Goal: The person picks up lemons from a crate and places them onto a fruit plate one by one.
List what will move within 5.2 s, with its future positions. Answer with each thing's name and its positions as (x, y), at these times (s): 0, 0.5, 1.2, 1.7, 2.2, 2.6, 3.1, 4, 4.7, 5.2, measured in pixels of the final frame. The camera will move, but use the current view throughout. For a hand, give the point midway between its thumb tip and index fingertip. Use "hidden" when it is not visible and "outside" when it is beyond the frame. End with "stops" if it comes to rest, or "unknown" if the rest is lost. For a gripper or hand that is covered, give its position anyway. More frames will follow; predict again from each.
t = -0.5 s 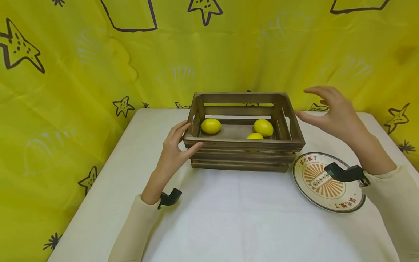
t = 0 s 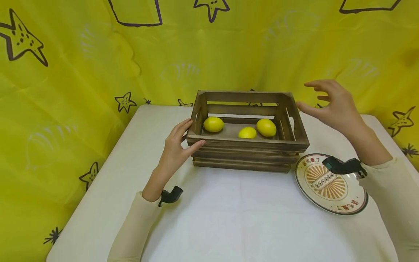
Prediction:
right hand: (306, 95) (300, 88) (287, 78) (273, 73) (264, 70) (254, 76) (242, 81) (216, 92) (210, 112) (210, 117)

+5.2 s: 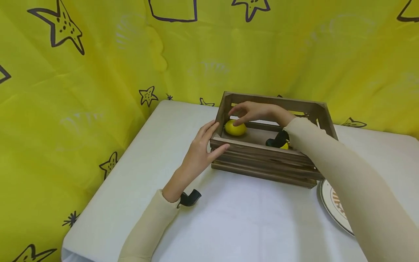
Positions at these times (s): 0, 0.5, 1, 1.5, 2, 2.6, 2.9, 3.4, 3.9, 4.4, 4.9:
yellow lemon: (235, 128) (236, 128) (243, 133) (249, 136) (251, 136) (250, 133) (247, 129) (243, 121) (250, 118) (258, 119) (272, 126)
right hand: (235, 120) (237, 127) (241, 136) (245, 142) (248, 142) (246, 135) (243, 132) (239, 124) (245, 121) (252, 122) (266, 131)

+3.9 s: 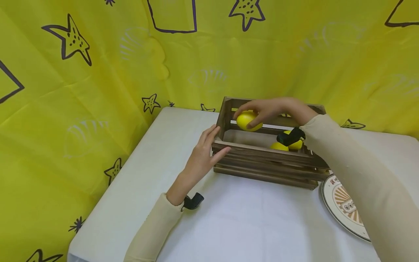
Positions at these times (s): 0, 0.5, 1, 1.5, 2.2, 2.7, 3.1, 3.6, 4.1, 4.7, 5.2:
yellow lemon: (249, 121) (257, 122) (271, 128) (297, 133) (324, 140) (340, 143) (358, 144) (375, 154) (375, 166) (368, 178) (360, 189)
right hand: (245, 124) (251, 125) (264, 133) (290, 138) (317, 144) (335, 145) (352, 146) (367, 155) (369, 167) (362, 178) (353, 189)

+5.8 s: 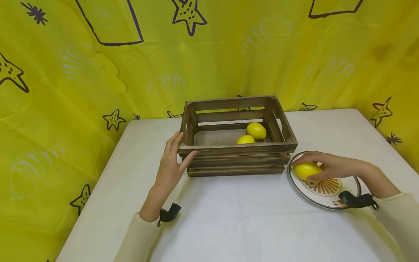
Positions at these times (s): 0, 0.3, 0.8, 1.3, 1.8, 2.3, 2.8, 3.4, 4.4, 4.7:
right hand: (303, 173) (303, 172) (302, 170) (303, 167) (310, 161) (315, 157) (315, 142) (300, 128) (272, 118) (266, 114)

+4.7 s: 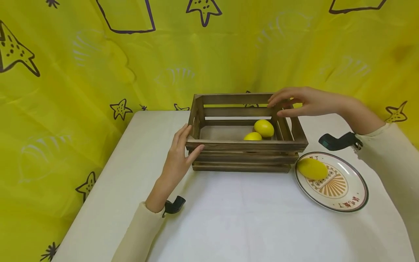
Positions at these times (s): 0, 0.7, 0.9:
right hand: (278, 111) (262, 106) (259, 109)

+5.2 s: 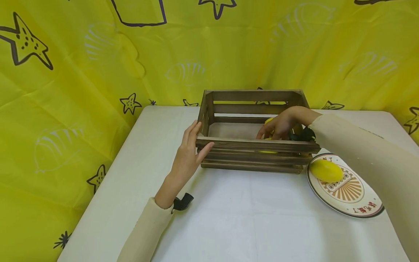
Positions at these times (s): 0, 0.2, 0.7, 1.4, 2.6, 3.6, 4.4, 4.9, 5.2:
yellow lemon: (269, 143) (270, 144) (271, 145) (265, 140) (257, 129) (256, 118) (268, 125) (280, 129) (292, 129)
right hand: (268, 142) (269, 142) (270, 143) (265, 141) (257, 124) (257, 114) (271, 122) (283, 125) (298, 125)

